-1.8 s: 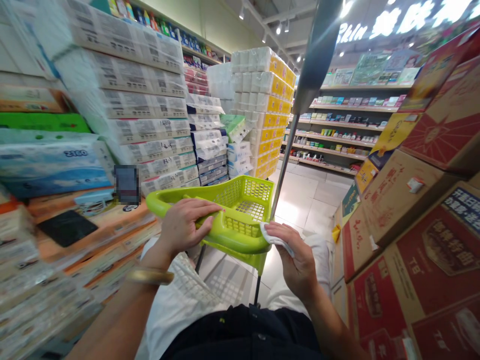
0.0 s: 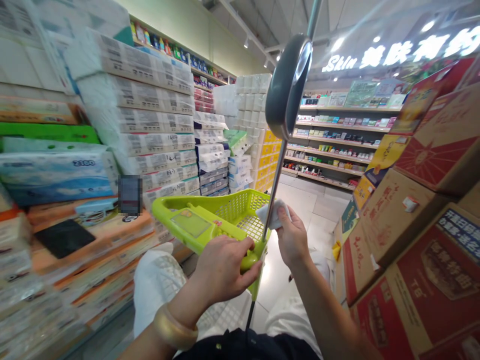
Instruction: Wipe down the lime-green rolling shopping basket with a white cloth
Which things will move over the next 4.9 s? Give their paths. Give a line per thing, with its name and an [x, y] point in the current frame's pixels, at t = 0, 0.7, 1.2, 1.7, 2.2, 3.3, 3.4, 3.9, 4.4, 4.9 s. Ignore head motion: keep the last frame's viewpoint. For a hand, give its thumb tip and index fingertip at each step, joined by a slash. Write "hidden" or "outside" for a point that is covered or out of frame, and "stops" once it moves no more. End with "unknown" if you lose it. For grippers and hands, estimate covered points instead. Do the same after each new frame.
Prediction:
lime-green rolling shopping basket: [235, 220] [233, 221] [237, 222] [240, 220] [244, 219] [249, 223] [247, 222] [244, 223] [243, 226] [241, 233]
white cloth: [272, 214] [281, 235] [282, 226] [278, 213] [280, 193] [274, 164] [270, 179] [269, 179] [263, 191] [249, 215]
left hand: [260, 263]/[251, 256] [261, 274]/[247, 274] [263, 276]/[249, 275] [260, 271]/[244, 271] [256, 268]/[240, 270] [253, 267]/[236, 271] [252, 267]/[237, 270] [251, 268]/[235, 272] [245, 268]/[233, 271] [227, 242]/[224, 252]
right hand: [278, 208]/[269, 208] [280, 240]/[278, 227] [282, 233]/[274, 225] [281, 224]/[274, 210] [280, 203]/[272, 187] [285, 160]/[280, 157] [278, 173]/[273, 173] [278, 166]/[267, 165] [273, 184]/[262, 182] [258, 205]/[252, 203]

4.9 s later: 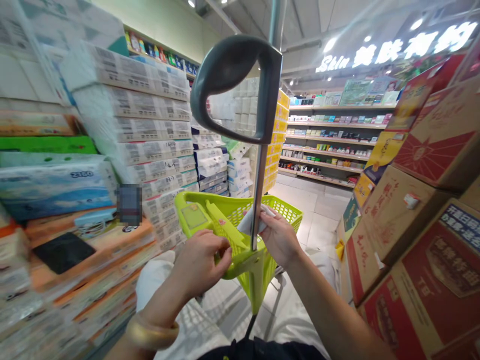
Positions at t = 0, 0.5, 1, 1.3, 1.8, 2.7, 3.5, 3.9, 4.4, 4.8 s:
lime-green rolling shopping basket: [244, 238] [244, 229] [249, 244] [250, 251] [247, 248] [244, 239] [236, 228] stops
white cloth: [251, 220] [259, 225] [250, 195] [245, 194] [245, 191] [202, 141] [201, 71] [216, 46] [238, 113] [220, 65]
left hand: [230, 248]/[227, 258] [243, 260]/[242, 262] [237, 251]/[240, 245] [245, 234]/[242, 209] [245, 240]/[239, 204] [190, 163]/[182, 114] [184, 171]/[173, 121] stops
right hand: [260, 209]/[253, 207] [259, 231]/[255, 222] [251, 203]/[241, 191] [248, 206]/[236, 195] [247, 204]/[235, 194] [209, 148]/[181, 129] [204, 86]/[165, 69] [226, 63]/[184, 36] [245, 129]/[218, 108] [226, 94]/[188, 41]

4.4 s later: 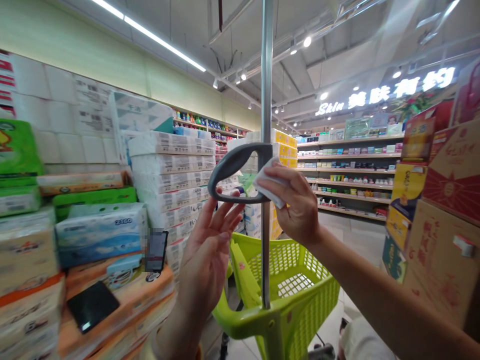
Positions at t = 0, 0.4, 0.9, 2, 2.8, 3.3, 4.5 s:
lime-green rolling shopping basket: [276, 288] [275, 286] [274, 286] [281, 267] [279, 279] [276, 282] [274, 280]
white cloth: [269, 183] [262, 167] [252, 201] [267, 276] [268, 303] [258, 304] [265, 301]
left hand: [229, 234]/[219, 192] [229, 232]/[218, 190] [228, 236]/[219, 191] [264, 278]/[263, 255] [258, 293]/[255, 271] [250, 295]/[239, 282] [250, 297]/[235, 271]
right hand: [274, 192]/[255, 183] [264, 179]/[246, 162] [256, 219]/[239, 213] [272, 283]/[260, 275] [273, 308]/[258, 298] [266, 314]/[251, 295] [251, 328]/[249, 330]

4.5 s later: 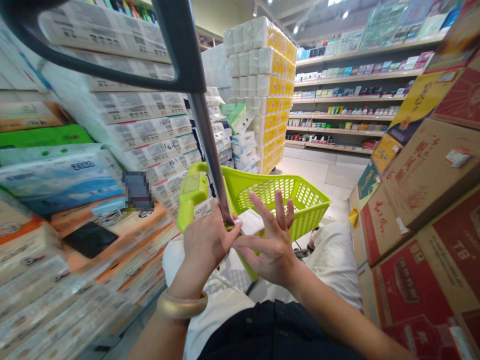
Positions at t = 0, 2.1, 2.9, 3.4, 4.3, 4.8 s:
left hand: [235, 221]/[218, 202] [206, 269]/[176, 228] [224, 216]/[220, 210] [226, 219]/[222, 214] stops
right hand: [235, 243]/[232, 245] [251, 231]/[237, 218] [256, 221]/[241, 214] [255, 223]/[240, 217] [256, 227]/[241, 219] [258, 227]/[243, 220]

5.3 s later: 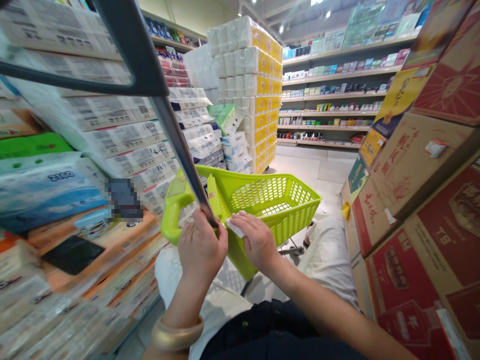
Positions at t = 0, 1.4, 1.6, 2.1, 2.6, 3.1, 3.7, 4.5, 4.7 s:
white cloth: [235, 227] [255, 225] [239, 230] [245, 218] [235, 228] [237, 230] [243, 228] [240, 230] [245, 229]
right hand: [244, 231]/[229, 223] [263, 230]/[246, 219] [248, 235]/[231, 225] [247, 234]/[230, 220] [243, 236]/[224, 226] [242, 233]/[227, 223] [244, 229]/[232, 219] stops

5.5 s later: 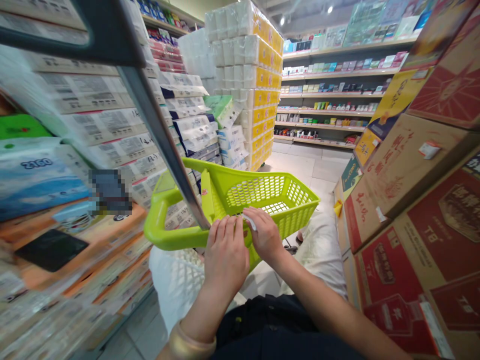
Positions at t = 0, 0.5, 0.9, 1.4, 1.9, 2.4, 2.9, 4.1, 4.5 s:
white cloth: [249, 222] [248, 225] [247, 225] [247, 226] [261, 220] [262, 219] [262, 220] [256, 224] [269, 219]
left hand: [240, 242]/[241, 219] [236, 241]/[238, 219] [231, 233]/[235, 221] [236, 239]/[237, 220] stops
right hand: [250, 221]/[240, 212] [249, 223]/[240, 215] [248, 224]/[239, 216] [248, 224]/[238, 217] [258, 220]/[250, 213] [259, 220]/[251, 213] [260, 220]/[251, 212] [256, 223]/[246, 215] [267, 219]/[258, 211]

